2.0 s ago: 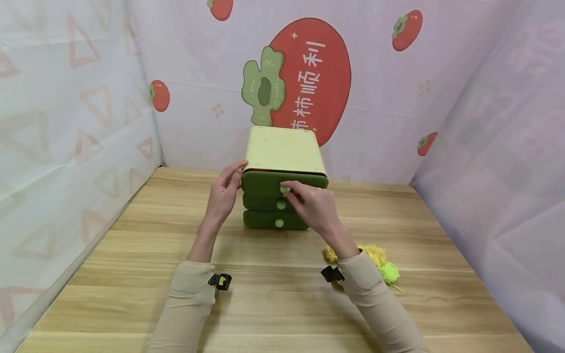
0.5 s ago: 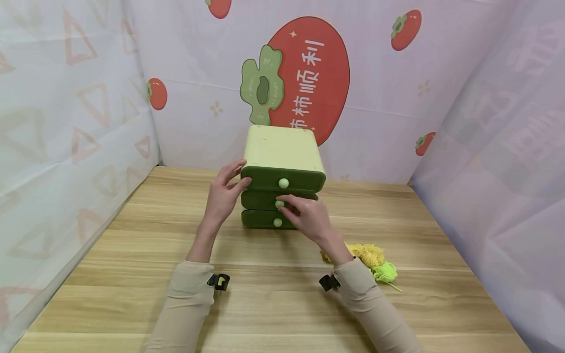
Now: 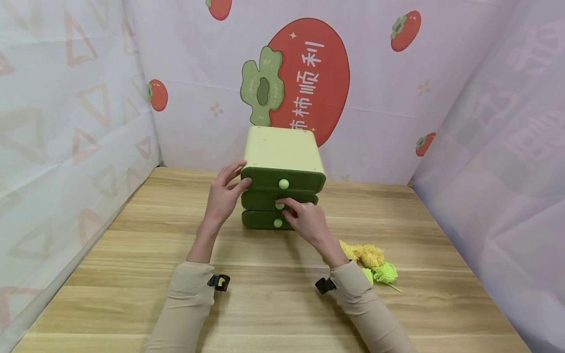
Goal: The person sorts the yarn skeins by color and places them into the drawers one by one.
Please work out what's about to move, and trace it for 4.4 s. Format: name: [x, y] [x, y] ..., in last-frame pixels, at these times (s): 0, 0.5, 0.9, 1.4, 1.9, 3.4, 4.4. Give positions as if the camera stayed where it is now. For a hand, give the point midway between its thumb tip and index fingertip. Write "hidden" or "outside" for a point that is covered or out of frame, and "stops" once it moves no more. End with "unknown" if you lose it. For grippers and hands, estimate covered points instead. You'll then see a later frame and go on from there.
dark green drawer with round knob: [279, 201] [280, 201] [281, 202] [280, 207] [279, 212] [280, 219] [279, 221]
right hand: [279, 208] [279, 206] [280, 207] [279, 212] [280, 221] [283, 236] [282, 244]

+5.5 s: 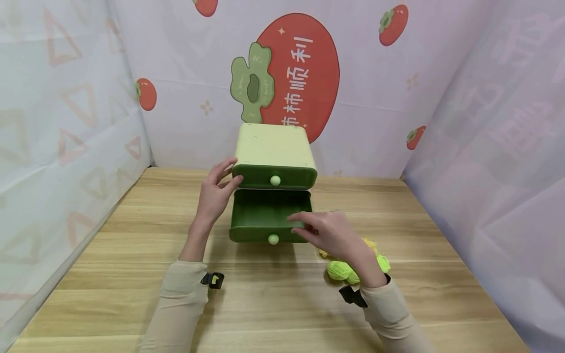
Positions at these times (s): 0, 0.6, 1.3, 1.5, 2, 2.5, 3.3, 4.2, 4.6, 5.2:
elongated yellow yarn skein: [328, 252] [328, 252] [328, 252] [328, 252] [328, 252] [328, 252] [334, 248] [335, 242] [334, 236] [331, 222]
right hand: [290, 229] [307, 217] [327, 219] [329, 223] [331, 232] [335, 243] [334, 247] [334, 241] [335, 235] [335, 222]

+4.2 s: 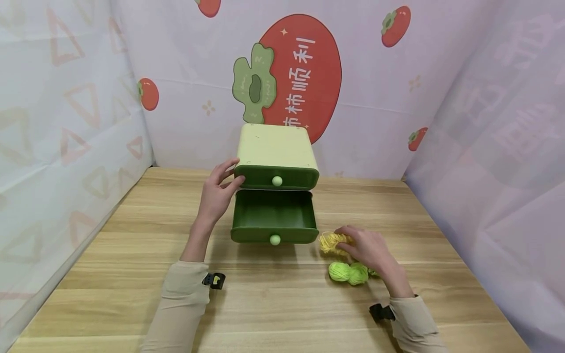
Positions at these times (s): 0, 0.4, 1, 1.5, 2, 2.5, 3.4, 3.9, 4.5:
elongated yellow yarn skein: [337, 243] [337, 236] [335, 222] [324, 215] [306, 211] [282, 209] [260, 211] [263, 218] [272, 218]
right hand: [336, 242] [337, 236] [337, 223] [326, 215] [308, 212] [285, 210] [260, 212] [255, 212] [276, 210]

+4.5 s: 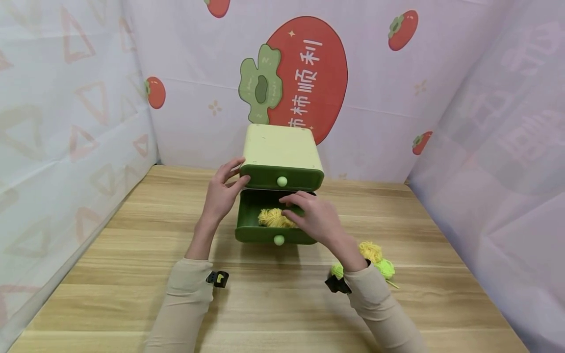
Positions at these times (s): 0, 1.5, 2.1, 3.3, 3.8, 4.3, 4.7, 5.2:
right hand: [281, 210] [334, 221] [353, 229] [369, 248] [367, 252] [368, 251] [367, 247] [367, 244]

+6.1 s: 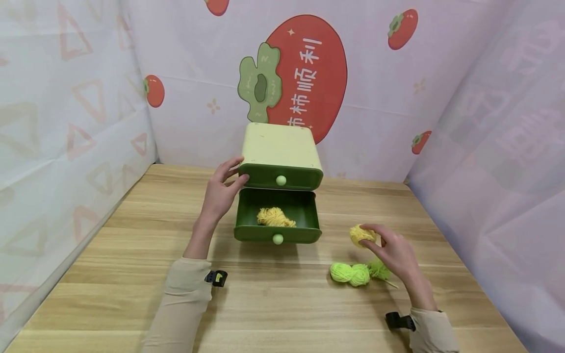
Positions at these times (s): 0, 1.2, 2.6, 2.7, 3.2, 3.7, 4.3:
round yellow yarn skein: [362, 235] [333, 215] [308, 209] [307, 210] [305, 211] [303, 218] [303, 218]
right hand: [363, 237] [332, 218] [306, 211] stops

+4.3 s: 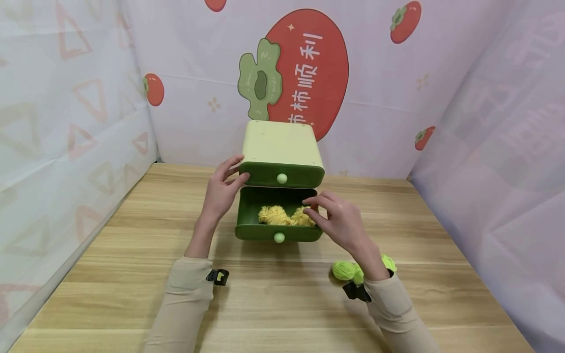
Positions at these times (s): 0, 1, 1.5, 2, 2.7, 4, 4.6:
dark green drawer with round knob: [279, 216] [279, 216] [278, 216] [278, 214] [278, 210] [278, 200] [279, 197]
elongated yellow yarn skein: [276, 216] [276, 216] [276, 216] [276, 216] [275, 203] hidden hidden
round yellow yarn skein: [304, 217] [304, 217] [304, 217] [304, 217] [303, 204] hidden hidden
right hand: [304, 211] [275, 243] [277, 241] [277, 238] [277, 225] [278, 205] [278, 202]

